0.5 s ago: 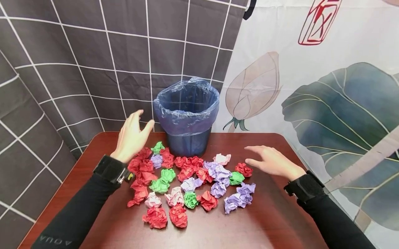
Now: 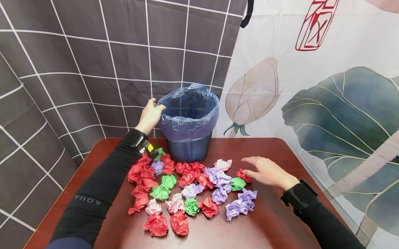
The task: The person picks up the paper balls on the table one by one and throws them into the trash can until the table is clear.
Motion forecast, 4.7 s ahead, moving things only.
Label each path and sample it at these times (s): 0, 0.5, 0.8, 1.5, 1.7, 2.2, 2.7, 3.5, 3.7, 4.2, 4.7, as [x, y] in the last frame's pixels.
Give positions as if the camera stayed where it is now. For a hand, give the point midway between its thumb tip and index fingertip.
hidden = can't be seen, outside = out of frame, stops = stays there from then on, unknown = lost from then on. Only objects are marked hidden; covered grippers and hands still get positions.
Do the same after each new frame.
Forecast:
red crumpled paper ball: [244, 176] [244, 176] [243, 174] [242, 174] [242, 173] [240, 140] [222, 102] hidden hidden hidden hidden
right hand: [246, 168] [245, 172] [245, 175] [244, 176] [245, 174] [242, 140] [224, 102] [219, 109] [228, 118] [230, 148] [224, 163]

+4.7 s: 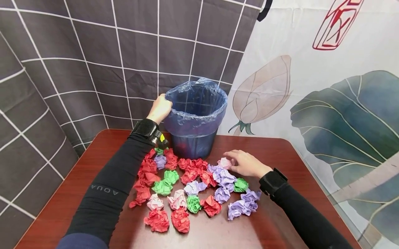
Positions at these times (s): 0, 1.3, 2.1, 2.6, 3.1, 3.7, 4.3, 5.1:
pink crumpled paper ball: [225, 163] [231, 137] [224, 99] [220, 102] hidden hidden hidden hidden
purple crumpled paper ball: [223, 176] [223, 176] [223, 176] [223, 176] [223, 176] [223, 176] [223, 175] [226, 166]
right hand: [229, 162] [235, 138] [228, 97] [222, 99] [229, 109] [225, 164] [223, 175] [228, 164]

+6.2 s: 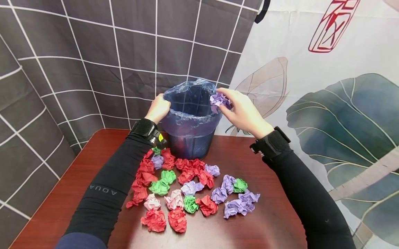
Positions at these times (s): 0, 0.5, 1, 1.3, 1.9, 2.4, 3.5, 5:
light purple crumpled paper ball: [212, 170] [212, 170] [212, 170] [212, 170] [212, 170] [213, 171] [225, 126] hidden
right hand: [220, 98] [218, 100] [230, 123] [224, 151] [216, 170] [216, 173] [232, 124] [231, 120]

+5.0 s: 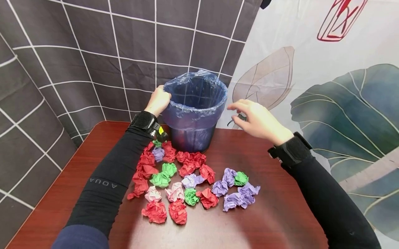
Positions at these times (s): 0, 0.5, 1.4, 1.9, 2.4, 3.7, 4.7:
purple crumpled paper ball: [229, 177] [229, 177] [228, 177] [228, 176] [226, 173] [230, 129] [214, 95]
right hand: [233, 113] [246, 149] [231, 174] [230, 174] [229, 171] [236, 127] [220, 90]

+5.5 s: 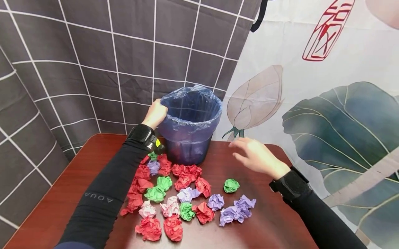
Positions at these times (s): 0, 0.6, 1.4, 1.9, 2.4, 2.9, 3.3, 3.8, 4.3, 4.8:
green crumpled paper ball: [231, 186] [231, 186] [231, 185] [231, 185] [231, 168] [229, 125] [220, 106] [205, 125] hidden hidden
right hand: [234, 151] [233, 173] [231, 183] [231, 185] [231, 167] [230, 124] [221, 104] [217, 106] [225, 118] [240, 159]

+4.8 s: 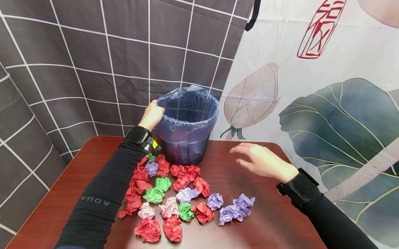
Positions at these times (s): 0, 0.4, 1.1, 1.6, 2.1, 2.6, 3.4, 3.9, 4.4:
purple crumpled paper ball: [243, 205] [243, 205] [243, 209] [239, 203] [239, 198] [240, 192] [241, 184] [240, 175] [240, 164]
right hand: [237, 158] [248, 189] [245, 208] [243, 202] [243, 196] [244, 189] [243, 181] [244, 171] [244, 160]

